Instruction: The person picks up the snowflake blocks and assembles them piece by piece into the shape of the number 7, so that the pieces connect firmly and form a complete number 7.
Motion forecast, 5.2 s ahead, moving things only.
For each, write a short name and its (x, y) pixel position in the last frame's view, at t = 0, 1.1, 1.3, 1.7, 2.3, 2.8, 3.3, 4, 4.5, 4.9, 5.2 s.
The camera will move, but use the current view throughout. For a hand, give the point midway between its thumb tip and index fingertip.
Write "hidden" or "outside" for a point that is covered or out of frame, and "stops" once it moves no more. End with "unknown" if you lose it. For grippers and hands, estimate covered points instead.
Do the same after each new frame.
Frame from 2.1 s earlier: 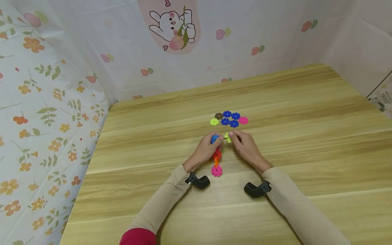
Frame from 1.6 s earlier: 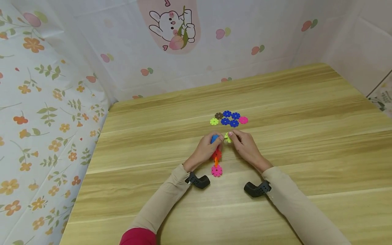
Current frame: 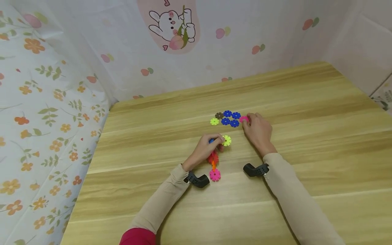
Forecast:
multicolored snowflake block chain: (213, 157) (213, 156) (214, 157) (213, 157) (213, 158) (213, 158) (213, 159) (215, 153) (216, 150) (214, 148) (212, 147)
lime green snowflake block: (226, 140) (225, 139) (225, 139) (224, 139) (224, 140) (224, 141) (224, 141) (226, 135) (227, 132) (224, 128) (223, 127)
pink snowflake block: (244, 119) (235, 135) (235, 136) (235, 136) (233, 136) (232, 137) (232, 138) (234, 131) (236, 127) (231, 126) (229, 124)
left hand: (227, 142) (224, 138) (224, 139) (224, 139) (225, 139) (224, 141) (224, 141) (231, 135) (233, 129) (230, 127) (228, 126)
right hand: (249, 118) (237, 137) (237, 137) (236, 137) (234, 139) (234, 139) (233, 140) (235, 132) (241, 122) (245, 111) (244, 110)

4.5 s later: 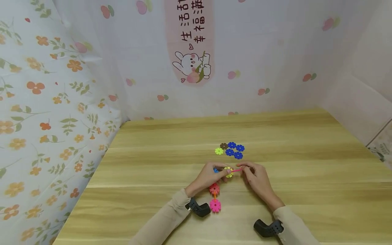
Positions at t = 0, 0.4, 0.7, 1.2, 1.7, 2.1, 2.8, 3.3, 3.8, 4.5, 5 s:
multicolored snowflake block chain: (214, 189) (213, 186) (211, 184) (212, 184) (211, 183) (209, 181) (209, 182) (209, 182) (209, 183) (216, 181) (208, 187)
lime green snowflake block: (228, 172) (226, 168) (225, 166) (224, 167) (223, 166) (220, 164) (220, 165) (220, 165) (220, 166) (225, 168) (216, 175)
pink snowflake block: (238, 169) (233, 168) (232, 166) (230, 165) (229, 164) (228, 161) (227, 161) (227, 161) (226, 163) (230, 163) (220, 170)
dark blue snowflake block: (238, 155) (238, 155) (238, 155) (237, 155) (237, 155) (240, 156) (235, 158) (233, 160) (231, 161) (234, 159) (224, 164)
left hand: (234, 171) (231, 168) (229, 167) (229, 166) (227, 165) (224, 162) (224, 162) (223, 163) (224, 164) (228, 162) (227, 161)
right hand: (243, 166) (248, 155) (247, 153) (244, 155) (244, 159) (245, 159) (241, 160) (238, 160) (237, 162) (240, 160) (229, 165)

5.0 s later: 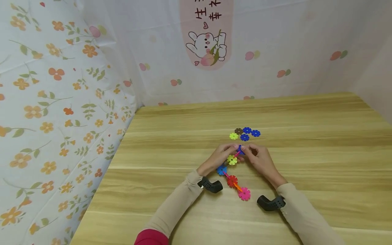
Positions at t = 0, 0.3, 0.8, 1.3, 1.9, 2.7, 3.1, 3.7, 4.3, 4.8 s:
right hand: (245, 150) (249, 150) (254, 138) (249, 138) (250, 139) (250, 141) (249, 138) (248, 140) (245, 141) (243, 143)

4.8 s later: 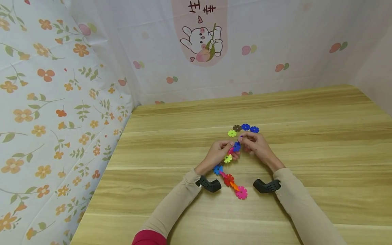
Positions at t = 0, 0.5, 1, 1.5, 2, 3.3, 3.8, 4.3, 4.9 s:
dark blue snowflake block: (254, 129) (254, 129) (254, 129) (254, 129) (254, 129) (247, 131) (241, 134) (240, 135) (239, 138)
right hand: (241, 140) (240, 143) (240, 142) (240, 137) (260, 129) (250, 132) (246, 136) (245, 137) (243, 139)

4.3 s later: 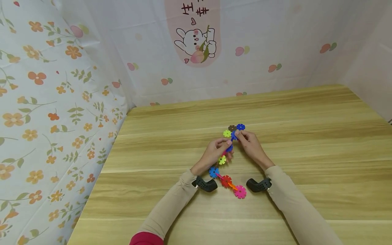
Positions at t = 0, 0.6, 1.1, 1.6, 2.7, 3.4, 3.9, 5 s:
right hand: (240, 137) (238, 140) (240, 138) (250, 127) (244, 131) (243, 133) (243, 130) (240, 131)

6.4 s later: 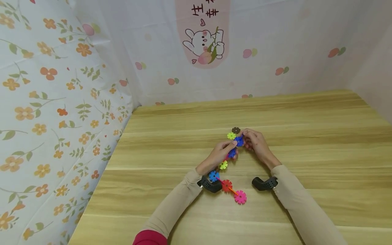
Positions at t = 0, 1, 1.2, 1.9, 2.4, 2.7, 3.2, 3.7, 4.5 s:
right hand: (244, 135) (244, 128) (243, 129) (244, 131) (249, 129) stops

